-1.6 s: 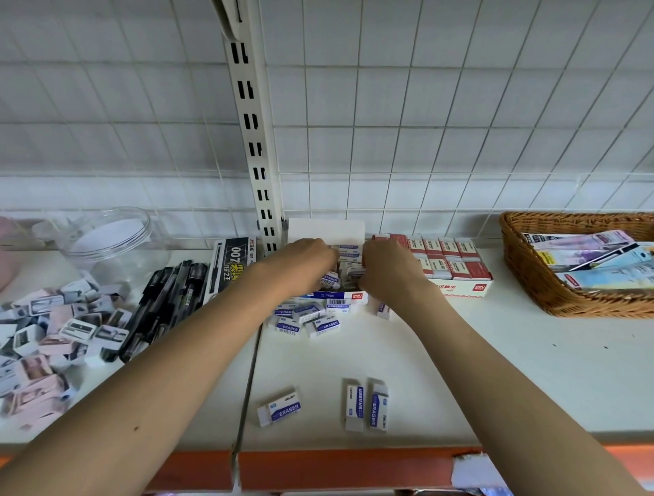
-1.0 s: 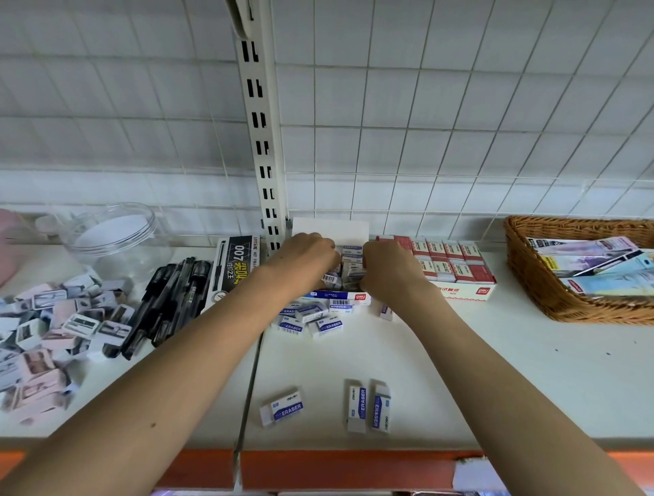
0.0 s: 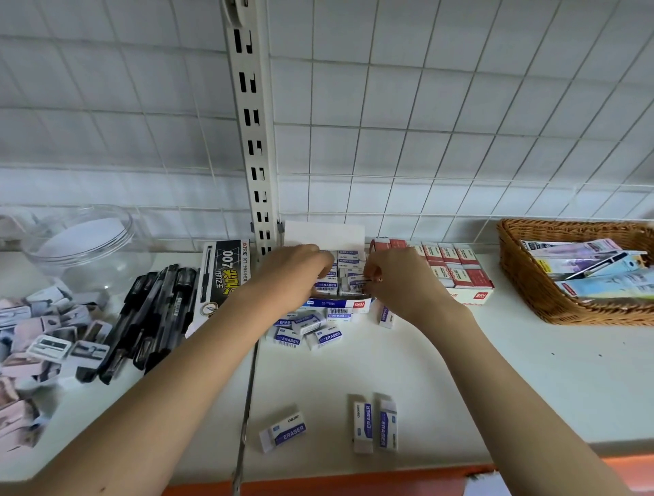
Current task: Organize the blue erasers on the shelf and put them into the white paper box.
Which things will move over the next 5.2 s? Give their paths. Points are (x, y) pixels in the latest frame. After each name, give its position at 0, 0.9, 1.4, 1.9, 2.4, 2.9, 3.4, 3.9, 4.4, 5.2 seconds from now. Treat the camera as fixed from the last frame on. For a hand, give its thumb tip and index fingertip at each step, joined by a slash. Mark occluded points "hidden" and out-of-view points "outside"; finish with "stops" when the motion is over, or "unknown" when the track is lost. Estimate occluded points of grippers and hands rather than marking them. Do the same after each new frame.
blue and white eraser: (385, 317) (385, 317) (385, 317) (390, 321) (395, 325) (364, 327) (376, 329) (360, 326) (382, 335) hidden
blue and white eraser: (307, 324) (307, 324) (307, 324) (307, 324) (307, 324) (307, 324) (307, 324) (307, 324) (319, 322) (290, 332)
blue and white eraser: (339, 314) (339, 314) (339, 314) (339, 314) (339, 314) (339, 314) (339, 314) (339, 314) (339, 314) (360, 336)
left hand: (312, 281)/(322, 274) (304, 284)/(302, 279) (310, 297)/(315, 289) (308, 301)/(316, 298) (302, 341)/(301, 319) (284, 332)/(284, 318) (281, 341)/(288, 320) (282, 338)/(284, 312) (317, 327)/(317, 305) (284, 326)/(288, 314)
right hand: (375, 278)/(366, 274) (352, 286)/(358, 273) (356, 279)/(359, 272) (383, 297)/(359, 300) (377, 316)/(376, 317) (368, 336)/(347, 319) (370, 332)/(355, 309) (360, 332)/(343, 312) (374, 334)/(361, 310) (355, 337)/(341, 309)

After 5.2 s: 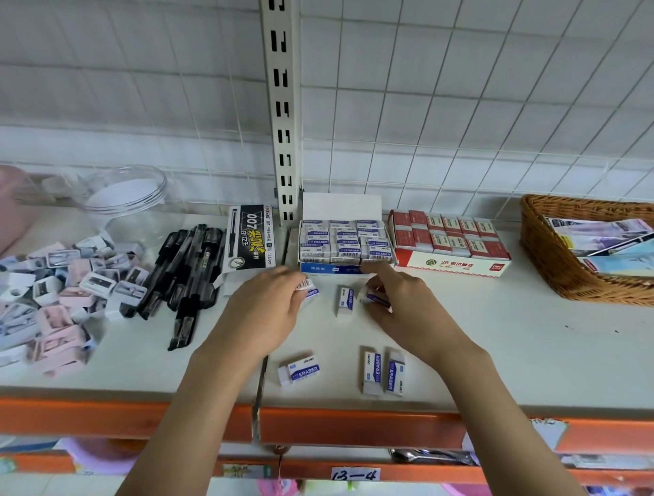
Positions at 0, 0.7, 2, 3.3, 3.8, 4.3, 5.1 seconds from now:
blue and white eraser: (345, 300) (345, 300) (377, 252) (357, 266) (358, 270) (362, 247) (358, 256)
blue and white eraser: (308, 289) (310, 291) (312, 266) (317, 255) (321, 261) (324, 258) (317, 279)
left hand: (303, 281)/(307, 271) (310, 292)/(313, 270) (310, 269)/(319, 247) (315, 254)/(322, 239) (321, 256)/(330, 241) (320, 263)/(320, 250) (283, 295)/(308, 279)
right hand: (369, 296)/(357, 269) (370, 293)/(369, 280) (363, 253)/(374, 255) (365, 261)/(345, 261) (360, 266)/(345, 264) (366, 249)/(358, 244) (371, 252)/(363, 245)

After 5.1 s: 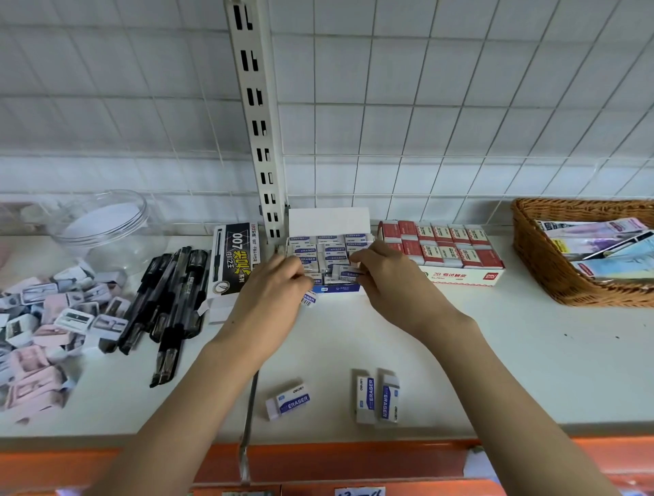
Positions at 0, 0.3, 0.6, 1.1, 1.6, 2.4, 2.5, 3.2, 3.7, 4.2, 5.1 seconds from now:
blue and white eraser: (347, 273) (345, 275) (355, 272) (382, 274) (363, 272) (343, 273) (348, 271) (371, 259) (395, 252) (387, 255) (394, 261)
blue and white eraser: (308, 298) (310, 280) (310, 255) (314, 274) (307, 268) (305, 265) (303, 262) (313, 280) hidden hidden hidden
left hand: (271, 318)/(296, 301) (302, 279)/(303, 274) (313, 255)/(303, 250) (313, 288)/(306, 278) (300, 282)/(298, 272) (304, 274)/(300, 269) (300, 272)/(301, 260) (316, 283)/(320, 275) (347, 284)/(343, 274) (336, 271)/(321, 281) (334, 273)/(336, 280)
right hand: (360, 269)/(352, 261) (360, 272)/(349, 268) (367, 271)/(356, 261) (396, 269)/(378, 261) (371, 265)/(358, 262) (354, 273)/(345, 265) (357, 272)/(351, 261) (356, 257)/(361, 254) (391, 257)/(392, 268) (380, 256)/(378, 263) (385, 261)/(383, 264)

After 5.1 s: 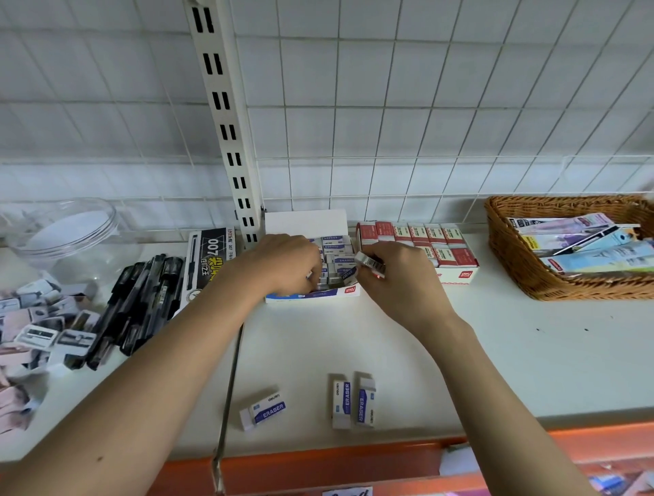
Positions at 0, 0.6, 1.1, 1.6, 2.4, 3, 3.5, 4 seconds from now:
blue and white eraser: (370, 263) (336, 272) (329, 260) (316, 278) (314, 280) (320, 283) hidden hidden
blue and white eraser: hidden (270, 270) hidden hidden hidden (266, 265) (237, 303) (233, 309)
left hand: (311, 277)/(314, 283) (278, 278)/(277, 258) (286, 279)/(290, 263) (274, 284)/(280, 279) (261, 290)/(268, 279) (260, 276)/(266, 259) (239, 296)/(236, 290) (237, 299)/(236, 290)
right hand: (360, 263)/(359, 266) (322, 270)/(328, 275) (329, 265)/(333, 278) (325, 283)/(311, 281) (331, 274)/(317, 270) (320, 283)/(313, 272) (276, 269)/(289, 268) (280, 283)/(295, 280)

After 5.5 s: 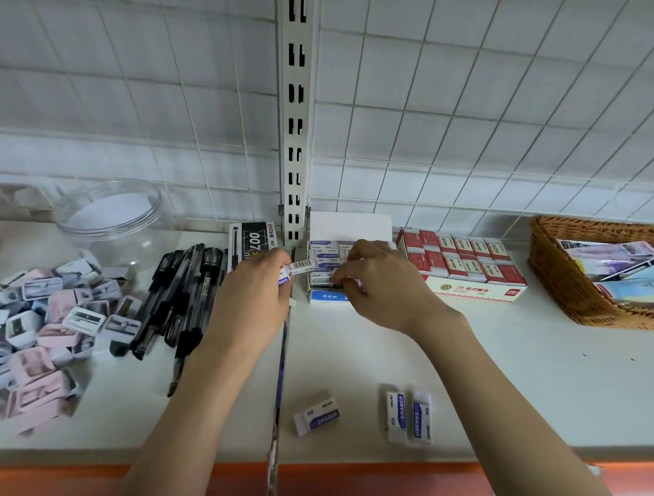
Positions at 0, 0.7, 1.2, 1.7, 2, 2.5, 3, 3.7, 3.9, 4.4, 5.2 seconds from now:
blue and white eraser: (296, 270) (287, 282) (285, 285) (291, 288) (290, 287) (294, 282) (310, 262) (289, 265) (287, 264) (286, 282) (315, 275)
left hand: (287, 269)/(288, 257) (278, 285)/(279, 276) (277, 290)/(278, 278) (282, 290)/(283, 279) (284, 290)/(283, 278) (286, 286)/(286, 275) (320, 267)/(305, 265) (290, 267)/(281, 270) (289, 267)/(280, 268) (289, 284)/(279, 284) (325, 272)/(320, 279)
right hand: (345, 276)/(328, 279) (329, 292)/(338, 284) (334, 286)/(333, 282) (331, 292)/(337, 282) (321, 294)/(332, 287) (340, 277)/(338, 289) (336, 284)/(355, 296) (345, 279)/(320, 286) (346, 287)/(320, 290) (357, 283)/(350, 296) (386, 280)/(364, 280)

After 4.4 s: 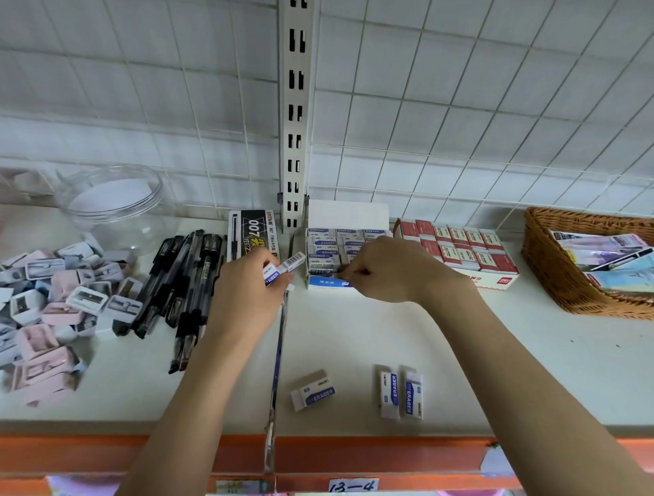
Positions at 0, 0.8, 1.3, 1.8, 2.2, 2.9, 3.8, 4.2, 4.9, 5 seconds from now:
blue and white eraser: (284, 267) (313, 261) (312, 255) (310, 248) (309, 243) (312, 252) (312, 248) (336, 266) stops
left hand: (287, 268)/(278, 268) (323, 258)/(318, 265) (307, 268)/(307, 257) (335, 273)/(317, 262) (322, 250)/(318, 241) (320, 262)/(323, 251) (323, 254)/(325, 224) (343, 271)/(344, 256) (324, 261)/(328, 265) (319, 264)/(325, 262)
right hand: (353, 268)/(347, 281) (382, 266)/(361, 266) (382, 271)/(360, 270) (382, 274)/(361, 272) (383, 274)/(361, 267) (384, 274)/(361, 267) (382, 273)/(361, 263) (390, 277)/(370, 270) (388, 275)/(371, 267) (381, 277)/(366, 261)

